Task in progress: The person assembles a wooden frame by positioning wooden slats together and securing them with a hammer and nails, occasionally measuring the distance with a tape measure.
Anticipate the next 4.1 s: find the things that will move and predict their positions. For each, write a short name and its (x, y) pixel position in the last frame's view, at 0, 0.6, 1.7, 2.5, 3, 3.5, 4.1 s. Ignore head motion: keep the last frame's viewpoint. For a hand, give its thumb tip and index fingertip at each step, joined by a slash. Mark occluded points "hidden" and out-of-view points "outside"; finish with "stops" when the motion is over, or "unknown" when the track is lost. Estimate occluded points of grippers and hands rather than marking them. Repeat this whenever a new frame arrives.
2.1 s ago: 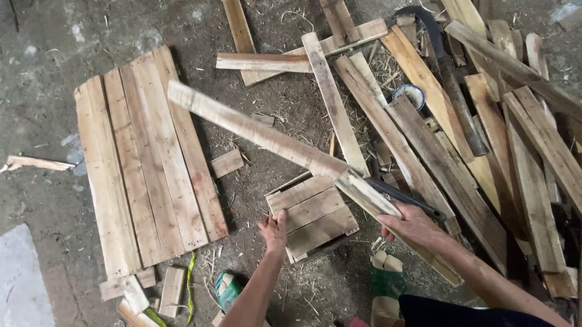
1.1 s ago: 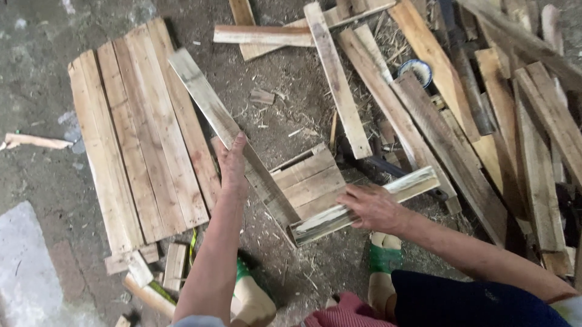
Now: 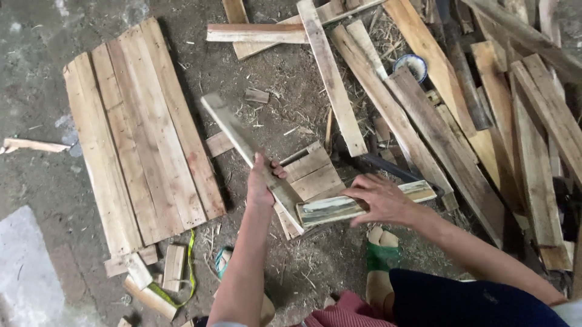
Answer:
long wooden slat: (253, 162) (225, 148) (201, 79) (352, 198) (360, 297) (351, 308) (282, 253)
short whitish stained slat: (364, 203) (355, 187) (332, 162) (368, 154) (343, 157) (341, 162) (345, 134)
black claw hammer: (389, 167) (392, 172) (377, 176) (360, 222) (331, 208) (317, 216) (341, 189)
left hand: (255, 153)/(268, 157) (227, 141)/(247, 144) (283, 152)/(274, 124) (340, 221)/(348, 205) (311, 261)/(338, 241) (318, 265)/(314, 264) (275, 228)/(263, 207)
right hand: (357, 216)/(346, 194) (398, 192)/(403, 180) (392, 215)/(397, 194) (357, 227)/(357, 208) (345, 220)/(344, 205) (336, 226)/(330, 208) (350, 209)/(352, 192)

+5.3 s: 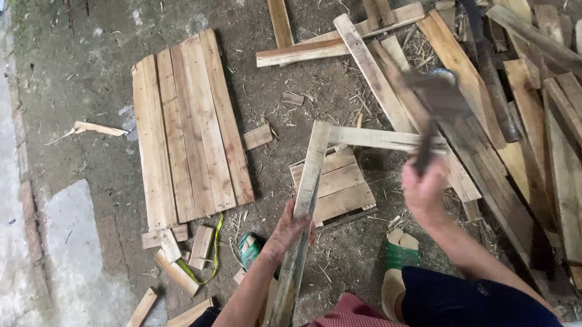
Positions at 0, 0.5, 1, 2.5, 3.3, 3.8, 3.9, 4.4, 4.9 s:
long wooden slat: (301, 218) (289, 202) (318, 195) (275, 171) (312, 169) (280, 163) (277, 166) (289, 163) (277, 158)
short whitish stained slat: (387, 140) (396, 164) (396, 164) (456, 141) (489, 138) stops
black claw hammer: (426, 141) (413, 174) (449, 231) (447, 225) stops
left hand: (310, 219)/(305, 199) (284, 182)/(281, 172) (319, 192)/(303, 170) (284, 208)/(265, 195) (334, 183)/(317, 187) (299, 186)/(282, 180) (292, 186)/(275, 181) (307, 183)/(288, 178) (296, 176)/(279, 172)
right hand: (400, 168)/(407, 160) (410, 204)/(417, 200) (454, 223)/(456, 205) (462, 184)/(481, 166) (350, 223)/(344, 211) (404, 152)/(409, 138) (401, 149)/(409, 132) (400, 155)/(411, 138) (393, 155)/(408, 134)

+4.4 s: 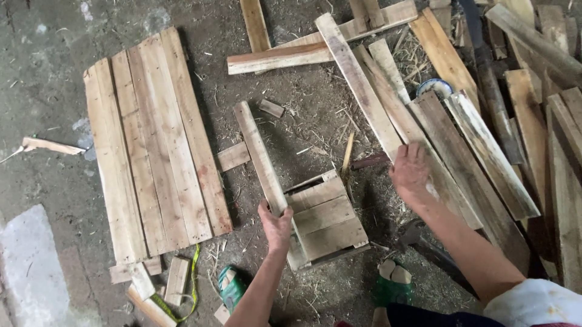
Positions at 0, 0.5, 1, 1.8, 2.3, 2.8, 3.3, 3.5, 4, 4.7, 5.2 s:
long wooden slat: (270, 184) (257, 179) (249, 181) (278, 191) (244, 197) (220, 202) (211, 203) (212, 212) stops
L-shaped piece of two joined slats: (361, 88) (358, 87) (366, 104) (331, 164) (346, 169) (334, 179) (327, 177) (327, 180) (341, 172) (324, 159) (332, 156)
left hand: (291, 208)/(271, 202) (279, 200)/(259, 194) (255, 194)/(252, 193) (287, 199)/(266, 186) (260, 224)/(239, 198) (234, 235)/(216, 213) (227, 230)/(209, 215) (218, 192)/(201, 169) (228, 174)/(220, 148) (225, 173)/(214, 154) (223, 178)/(197, 164)
right hand: (393, 169)/(405, 150) (385, 170)/(401, 147) (385, 181)/(402, 160) (353, 210)/(365, 207) (366, 223)/(382, 211) (365, 232)/(374, 218) (353, 229)/(369, 219) (350, 234)/(370, 214) (373, 245)/(387, 224) (341, 221)/(351, 212) (342, 213)/(351, 210)

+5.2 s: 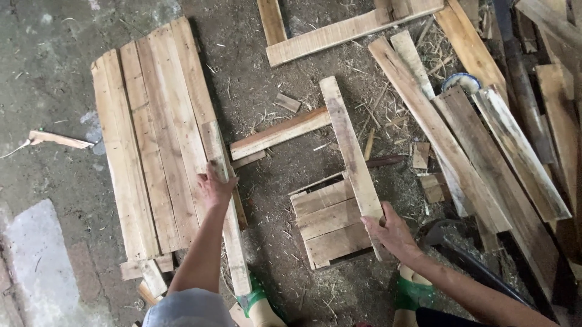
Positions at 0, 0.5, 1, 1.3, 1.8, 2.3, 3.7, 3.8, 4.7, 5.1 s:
long wooden slat: (228, 209) (233, 210) (217, 190) (251, 156) (390, 224) (379, 220) (396, 235) (405, 232) (375, 213) (368, 211)
L-shaped piece of two joined slats: (352, 154) (350, 155) (366, 144) (401, 90) (321, 226) (305, 216) (233, 233) (229, 233) (264, 247) (273, 255)
left hand: (236, 177)/(209, 163) (239, 186)/(213, 165) (205, 154)/(216, 154) (225, 141)/(242, 131) (335, 204)/(354, 188) (293, 200)/(296, 192) (230, 231)/(233, 226) (226, 230)/(230, 226) (259, 234)/(264, 240) (268, 245)/(272, 249)
right hand: (364, 214)/(372, 211) (367, 215)/(372, 207) (387, 212)/(386, 193) (430, 206)/(437, 170) (403, 271)/(397, 235) (377, 257)/(377, 222) (410, 271)/(421, 244) (419, 262)/(429, 236) (370, 235)/(387, 217) (366, 241)/(382, 215)

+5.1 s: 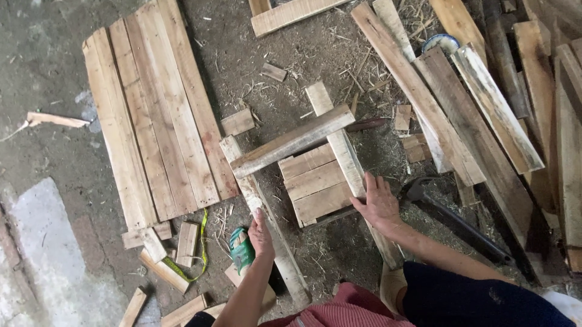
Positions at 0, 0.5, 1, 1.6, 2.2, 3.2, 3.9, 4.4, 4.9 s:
black claw hammer: (457, 223) (457, 223) (457, 223) (457, 223) (457, 223) (446, 220) (412, 185) (383, 172) (383, 187)
L-shaped piece of two joined slats: (264, 218) (250, 216) (241, 224) (243, 228) (246, 224) (239, 215) stops
left hand: (259, 209)/(264, 216) (248, 209)/(254, 213) (237, 217)/(247, 223) (242, 219)/(251, 228) (246, 217)/(254, 225) (322, 162)/(317, 135) (324, 156)/(317, 132) stops
right hand: (351, 202)/(366, 177) (353, 209)/(367, 181) (349, 209)/(365, 178) (347, 211)/(364, 179) (346, 210)/(365, 176) (436, 227)/(451, 203) (409, 200)/(416, 186) (383, 191)/(392, 175) (383, 199)/(387, 201)

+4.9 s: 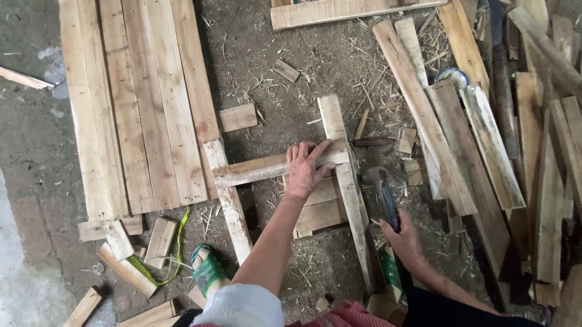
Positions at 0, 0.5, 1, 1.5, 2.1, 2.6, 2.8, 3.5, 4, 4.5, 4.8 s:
black claw hammer: (390, 209) (403, 211) (401, 220) (393, 226) (393, 231) (401, 197) (403, 195) (429, 201) (414, 259) stops
yellow measuring tape: (179, 258) (179, 258) (179, 258) (179, 258) (179, 258) (179, 258) (179, 258) (179, 258) (179, 258) (163, 222) (267, 194)
left hand: (336, 167)/(328, 141) (350, 128)/(324, 95) (350, 139)/(324, 101) (347, 165)/(338, 130) (347, 162)/(330, 128) (326, 163)/(313, 145) (327, 164)/(313, 145) (226, 156)/(216, 153) (202, 221)/(188, 221) (153, 219)/(155, 218) (258, 189)/(259, 188)
right hand: (384, 219)/(387, 222) (388, 227)/(394, 229) (382, 233)/(382, 231) (373, 240)/(379, 229) (375, 240)/(379, 233) (385, 211)/(394, 206) (380, 202)/(389, 193) (408, 200)/(417, 203) (348, 242)/(364, 201) (358, 213)/(344, 191) (272, 206)/(263, 172)

